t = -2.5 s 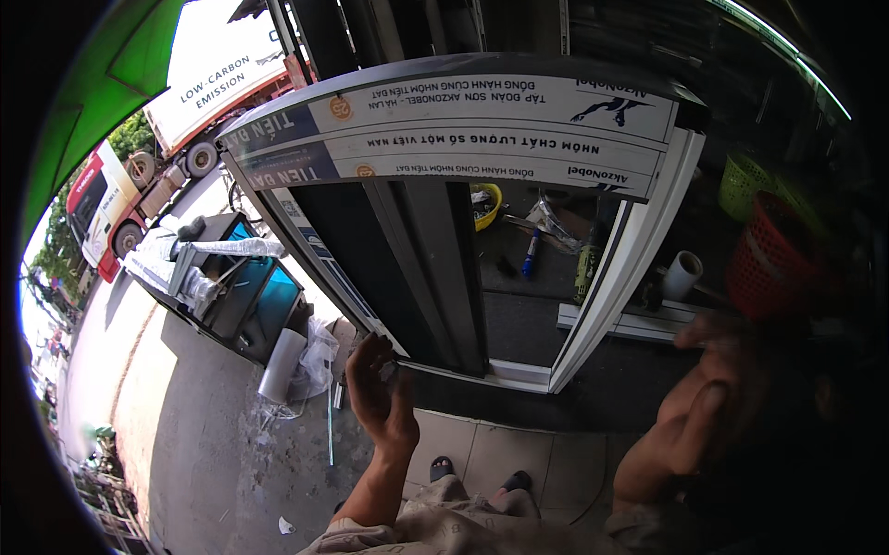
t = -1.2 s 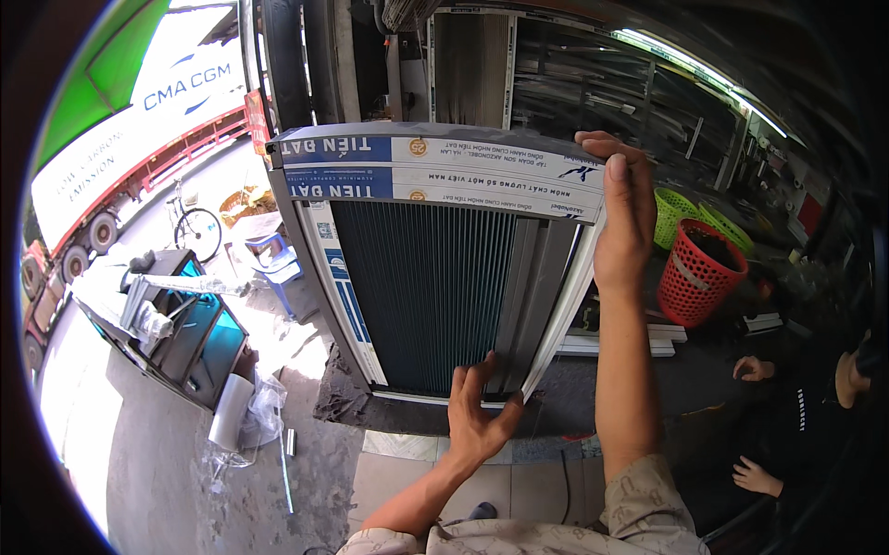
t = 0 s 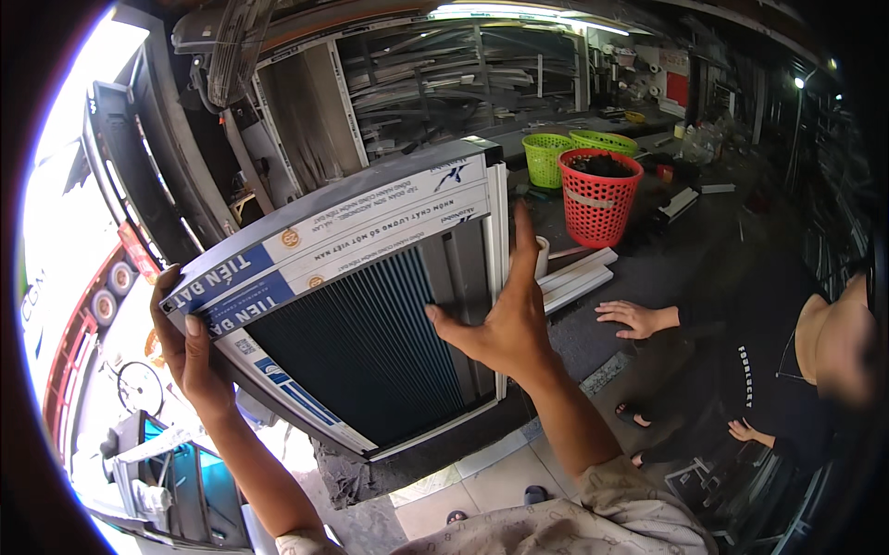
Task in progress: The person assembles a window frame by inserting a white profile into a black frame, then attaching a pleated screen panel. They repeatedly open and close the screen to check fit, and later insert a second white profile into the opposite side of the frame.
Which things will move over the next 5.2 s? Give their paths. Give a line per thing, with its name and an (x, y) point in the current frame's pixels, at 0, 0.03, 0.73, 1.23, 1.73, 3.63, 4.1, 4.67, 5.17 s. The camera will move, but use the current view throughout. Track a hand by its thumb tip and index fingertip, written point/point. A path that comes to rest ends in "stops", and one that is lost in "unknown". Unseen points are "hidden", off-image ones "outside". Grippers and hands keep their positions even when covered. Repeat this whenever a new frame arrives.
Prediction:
aluminium window frame with pleated screen: (364, 326) (364, 329) (357, 328) (357, 328) (353, 337) (380, 338) (373, 346) (361, 341) (361, 331)
left hand: (190, 319)/(171, 270) (189, 319)/(169, 271) (171, 315)/(161, 260) (172, 315)/(173, 269) (175, 317)/(173, 271) (202, 325)/(179, 284) (198, 328)/(175, 288) (183, 333)/(169, 292) (175, 330)/(163, 288)
right hand: (431, 316)/(521, 209) (434, 314)/(518, 210) (526, 298)/(538, 258) (484, 192)/(470, 145) (485, 193)/(467, 146) (531, 167)/(500, 139) (528, 169)/(498, 139) (501, 166)/(478, 146) (504, 171)/(474, 147)

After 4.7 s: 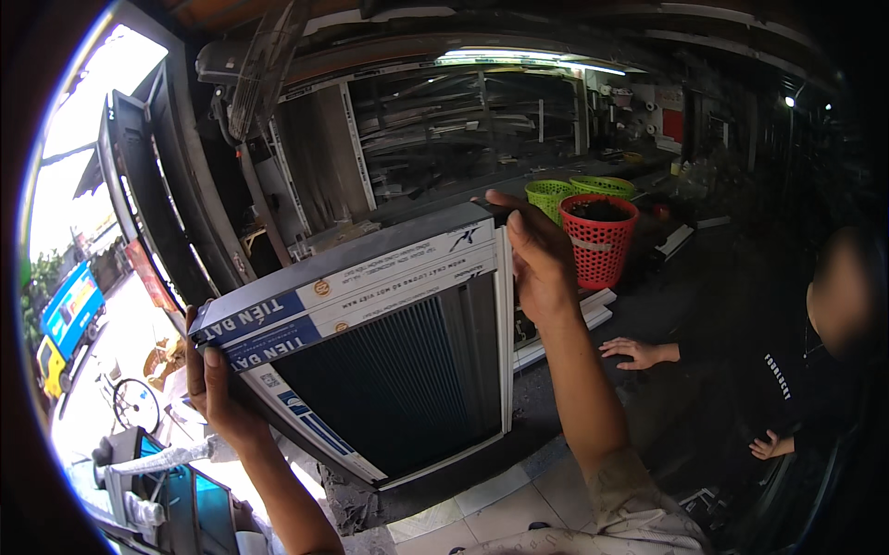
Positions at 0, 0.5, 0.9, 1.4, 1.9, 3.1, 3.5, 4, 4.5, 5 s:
aluminium window frame with pleated screen: (378, 372) (378, 363) (371, 364) (373, 361) (371, 366) (419, 355) (420, 343) (417, 347) (398, 366) (391, 388)
left hand: (211, 350)/(195, 310) (202, 346)/(189, 306) (198, 347)/(188, 300) (187, 335)/(193, 291) (333, 471)/(300, 436) (381, 488)/(357, 454) (382, 487)/(360, 458) (383, 488)/(361, 459) (349, 467)/(315, 433) (286, 373)/(181, 307)
right hand: (512, 214)/(491, 196) (514, 218)/(487, 196) (509, 235)/(488, 204) (495, 222)/(480, 191) (546, 359)/(530, 353) (537, 403)/(536, 391) (538, 407)/(537, 391) (537, 409)/(535, 392) (551, 353)/(548, 338) (512, 214)/(488, 187)

